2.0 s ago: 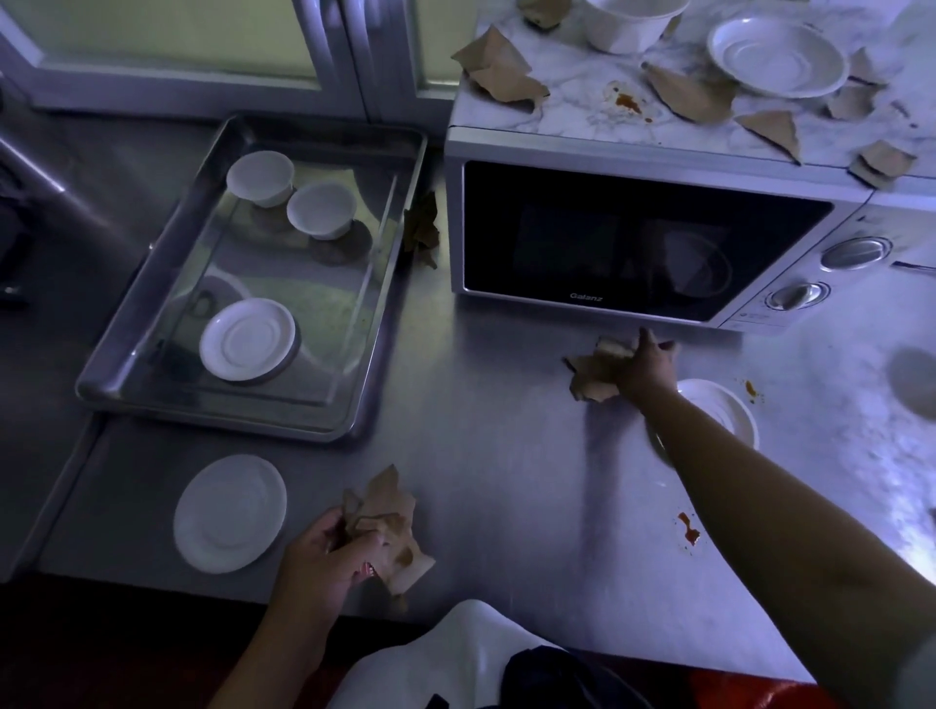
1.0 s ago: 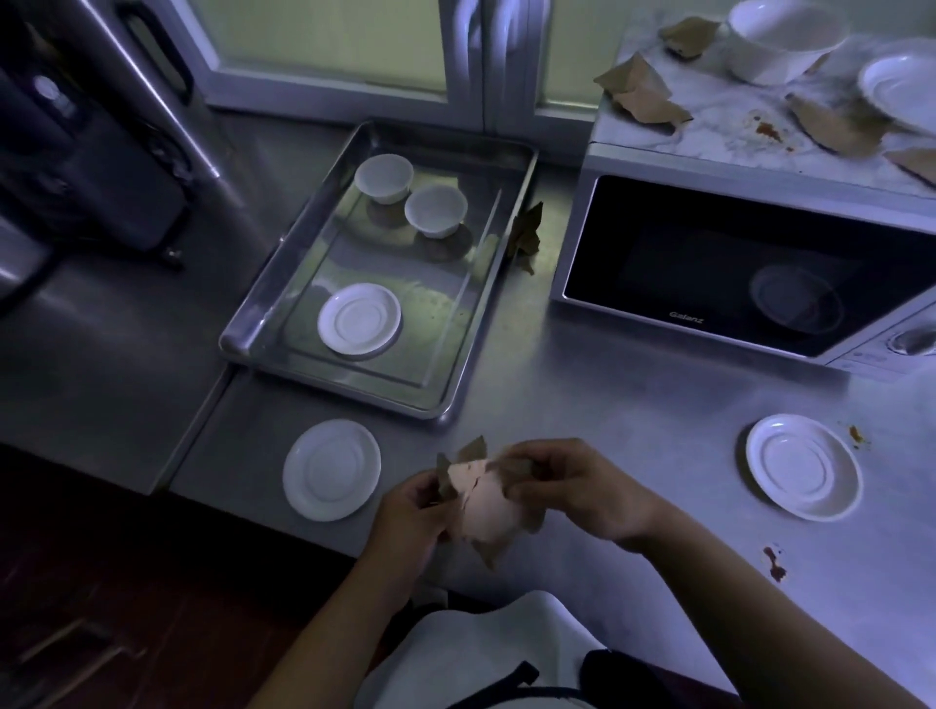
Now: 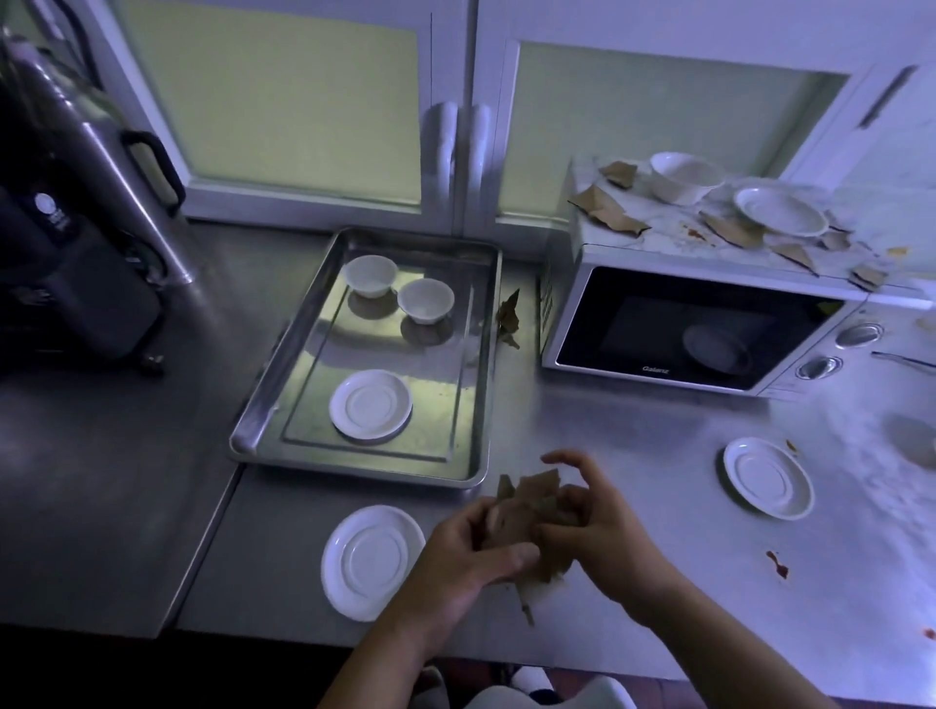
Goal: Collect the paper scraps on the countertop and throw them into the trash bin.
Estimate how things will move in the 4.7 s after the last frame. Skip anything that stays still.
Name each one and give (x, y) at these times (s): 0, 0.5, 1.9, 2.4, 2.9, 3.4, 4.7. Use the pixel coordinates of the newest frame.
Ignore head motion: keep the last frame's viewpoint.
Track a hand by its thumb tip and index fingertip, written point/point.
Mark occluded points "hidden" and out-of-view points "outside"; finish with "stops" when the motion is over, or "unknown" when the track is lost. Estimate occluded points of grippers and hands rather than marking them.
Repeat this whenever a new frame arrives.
bunch of brown paper scraps: (529, 534) (538, 523) (656, 466) (595, 472) (590, 470) (610, 474) (662, 491)
crumpled brown paper scrap: (507, 314) (507, 314) (519, 349) (557, 451) (545, 459) hidden hidden
small brown paper scrap: hidden hidden hidden (551, 344) (551, 344) (551, 344) (565, 472)
left hand: (536, 543)/(526, 508) (544, 529)/(536, 491) (510, 353)/(502, 348) (550, 488)/(572, 461) (533, 457)/(547, 436) (578, 437)/(604, 445) (531, 479)/(544, 480)
right hand: (538, 531)/(542, 465) (542, 527)/(535, 512) (666, 469)/(656, 454) (616, 460)/(602, 470) (612, 469)/(598, 452) (627, 470)/(611, 462) (676, 492)/(667, 481)

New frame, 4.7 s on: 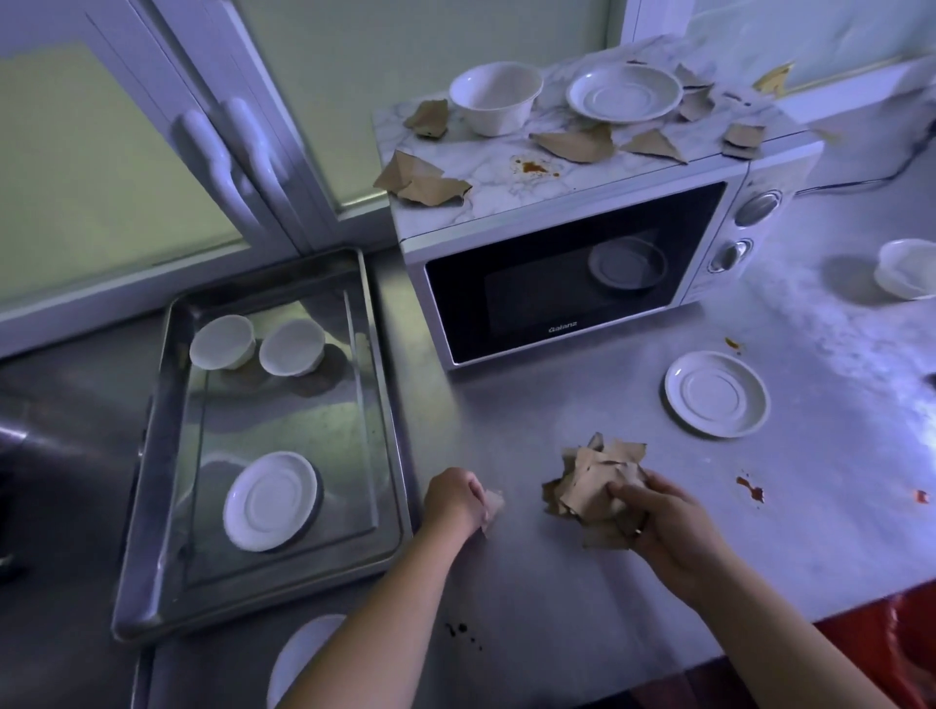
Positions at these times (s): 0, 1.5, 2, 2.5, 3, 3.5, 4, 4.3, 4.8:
bunch of brown paper scraps: (597, 490) (712, 417) outside outside (828, 323) (760, 336) (741, 341) (730, 344) (589, 347)
small brown paper scrap: (490, 507) (721, 386) hidden hidden hidden hidden hidden hidden hidden
folded brown paper scrap: (743, 140) (743, 140) (751, 136) (812, 196) (742, 306) hidden hidden hidden hidden
left hand: (472, 507)/(482, 508) (631, 352)/(643, 359) (776, 174)/(770, 113) (828, 200)/(860, 182) (795, 288)/(798, 278) (743, 299)/(747, 296) (736, 332)/(739, 284) (732, 343)/(768, 298) (579, 361)/(555, 323)
right hand: (611, 487)/(599, 475) (737, 414)/(711, 404) outside outside (863, 317)/(837, 298) (767, 335)/(768, 296) (736, 341)/(742, 309) (721, 347)/(734, 316) (660, 256)/(655, 252)

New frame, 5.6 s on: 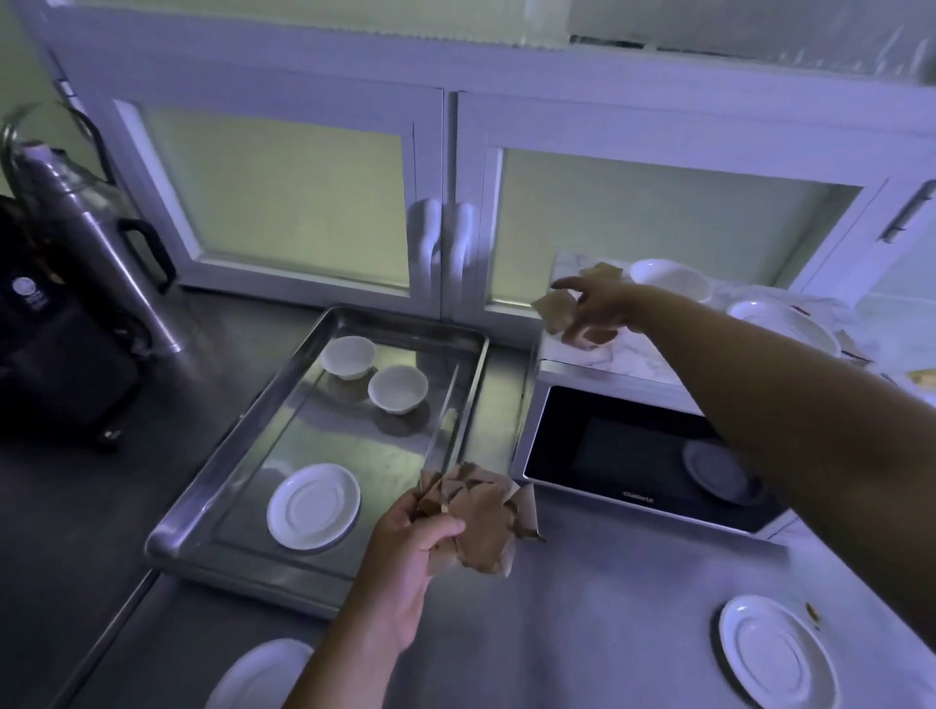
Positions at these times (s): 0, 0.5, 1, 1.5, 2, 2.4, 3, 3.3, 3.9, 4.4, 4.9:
bunch of brown paper scraps: (480, 516) (488, 514) (495, 510) (490, 509) (606, 634) outside outside outside outside outside hidden
overlapping brown paper scraps: (570, 317) (575, 321) (560, 305) (546, 318) (619, 659) hidden hidden hidden hidden hidden hidden
left hand: (464, 530)/(466, 500) (457, 513)/(466, 490) (454, 502)/(464, 483) (449, 505)/(454, 478) (581, 629)/(575, 606) outside outside outside outside outside outside
right hand: (559, 343)/(550, 290) (591, 333)/(581, 299) (576, 305)/(569, 295) (548, 310)/(550, 289) (627, 652)/(620, 638) outside unknown

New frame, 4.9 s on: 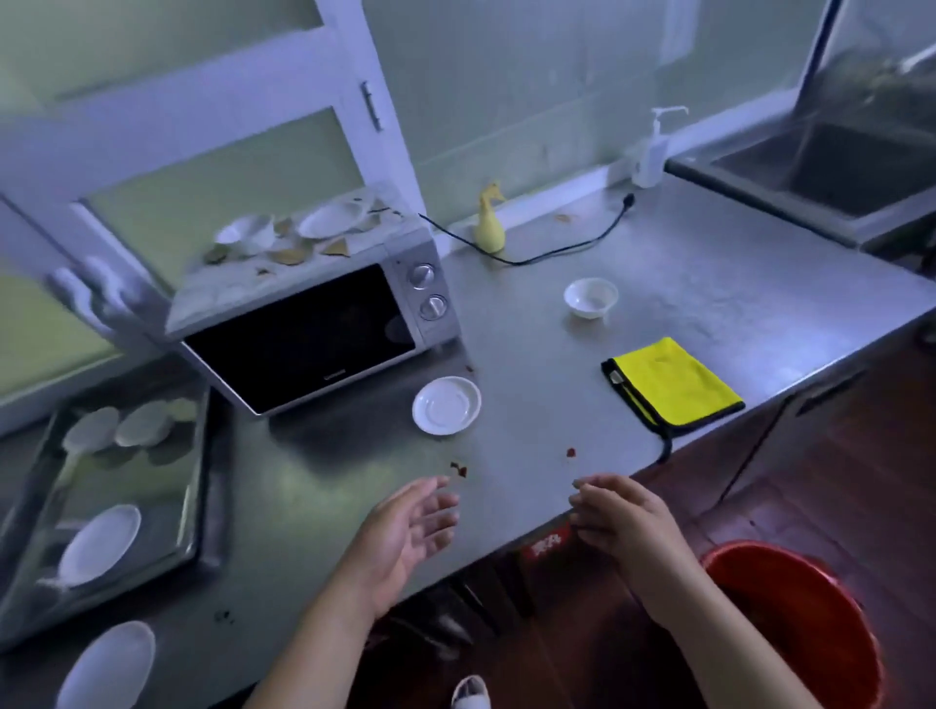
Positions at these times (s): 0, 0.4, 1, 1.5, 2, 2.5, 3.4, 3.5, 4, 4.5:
large brown paper scrap: (290, 254) (290, 254) (290, 254) (305, 252) (308, 253) (311, 270) (486, 264) (489, 263) (455, 260) (404, 265)
triangular brown paper scrap: (336, 249) (336, 249) (336, 249) (338, 249) (360, 248) (310, 243) hidden hidden hidden hidden
small pale brown paper scrap: (370, 221) (370, 221) (370, 221) (370, 221) (370, 221) (370, 221) (373, 237) (373, 239) (375, 248) (397, 235)
left hand: (436, 486)/(449, 486) (292, 448)/(306, 443) (253, 323)/(256, 319) (314, 251)/(299, 247) (296, 248)/(300, 257) (283, 271)/(289, 264) (379, 220)/(380, 211) (384, 225)/(379, 221) (371, 256)/(375, 253) (387, 240)/(382, 231)
right hand: (578, 493)/(574, 488) (416, 407)/(410, 404) (331, 256)/(337, 241) (346, 251)/(341, 249) (379, 260)/(373, 261) (331, 260)/(334, 258) (501, 262)/(493, 246) (504, 260)/(496, 244) (464, 249)/(466, 250) (409, 263)/(410, 261)

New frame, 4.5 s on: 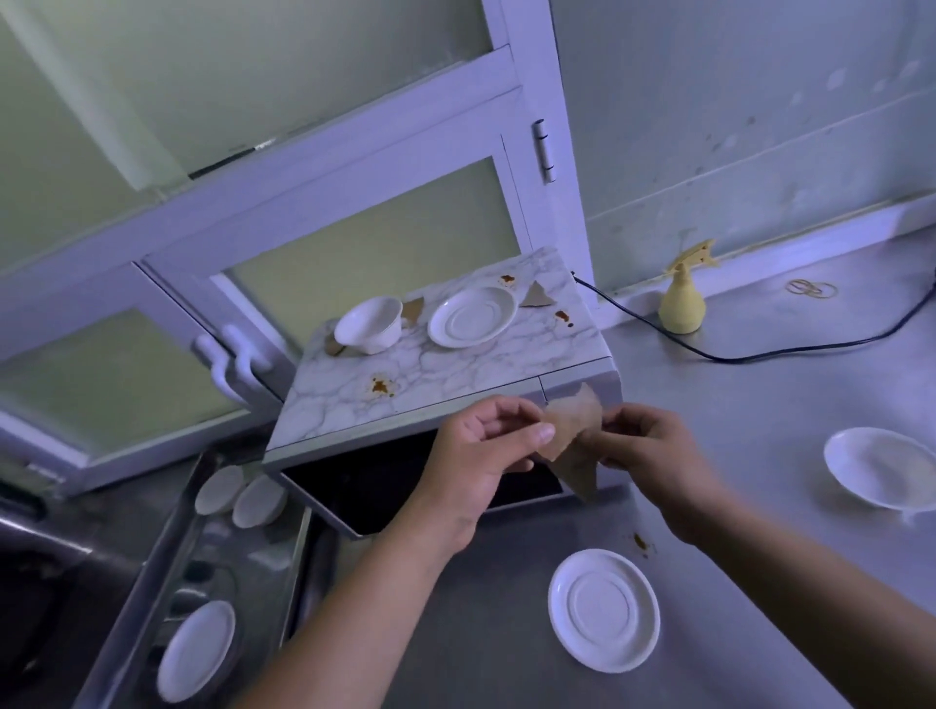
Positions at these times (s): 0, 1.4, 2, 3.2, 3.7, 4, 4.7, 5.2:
large brown paper scrap: (570, 443) (432, 485) (391, 508) (337, 466) (372, 480) (267, 516) (320, 464) (535, 396)
small triangular paper scrap: (537, 297) (531, 298) (379, 476) hidden hidden hidden hidden hidden
curled brown paper scrap: (333, 345) (333, 345) (333, 345) (330, 339) (317, 340) (269, 417) (309, 428) hidden
left hand: (551, 431)/(545, 421) (416, 485)/(417, 461) (378, 508)/(373, 483) (336, 376)/(324, 338) (310, 343)/(314, 348) (252, 421)/(249, 400) (281, 369)/(299, 371) (413, 312)/(417, 305)
right hand: (579, 441)/(580, 435) (528, 295)/(546, 303) (403, 476)/(397, 472) (359, 468)/(325, 462) (397, 480)/(353, 460) (273, 523)/(259, 504) (328, 456)/(306, 426) (553, 392)/(532, 368)

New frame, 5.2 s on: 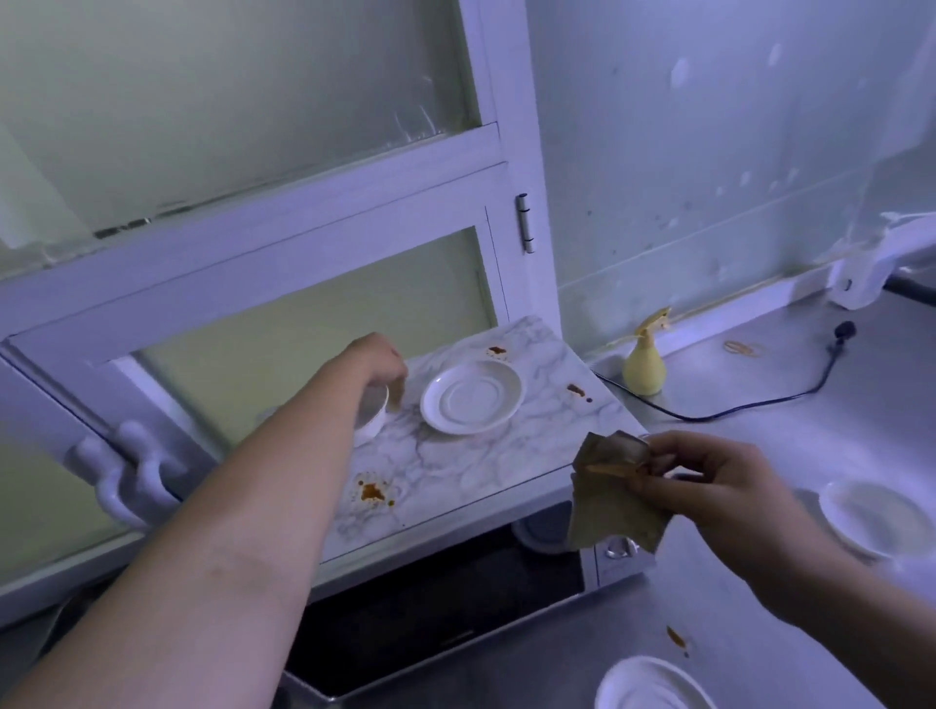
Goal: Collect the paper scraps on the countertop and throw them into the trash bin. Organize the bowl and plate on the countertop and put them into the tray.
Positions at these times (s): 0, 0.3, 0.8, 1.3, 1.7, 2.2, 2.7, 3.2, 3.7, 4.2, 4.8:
large brown paper scrap: (614, 497) (636, 487) (626, 501) outside outside hidden outside outside hidden hidden hidden
brown paper scrap: (396, 392) (392, 394) (451, 331) outside hidden hidden hidden hidden hidden hidden hidden
small white bowl: (369, 414) (369, 414) (369, 414) (369, 414) (369, 414) (369, 414) (369, 414) (369, 414) (369, 414) (369, 414) (346, 414)
left hand: (398, 393)/(399, 384) (401, 400)/(391, 389) (439, 326)/(432, 316) outside outside unknown
right hand: (634, 489)/(617, 465) (652, 479)/(643, 459) (651, 496)/(646, 486) outside outside unknown

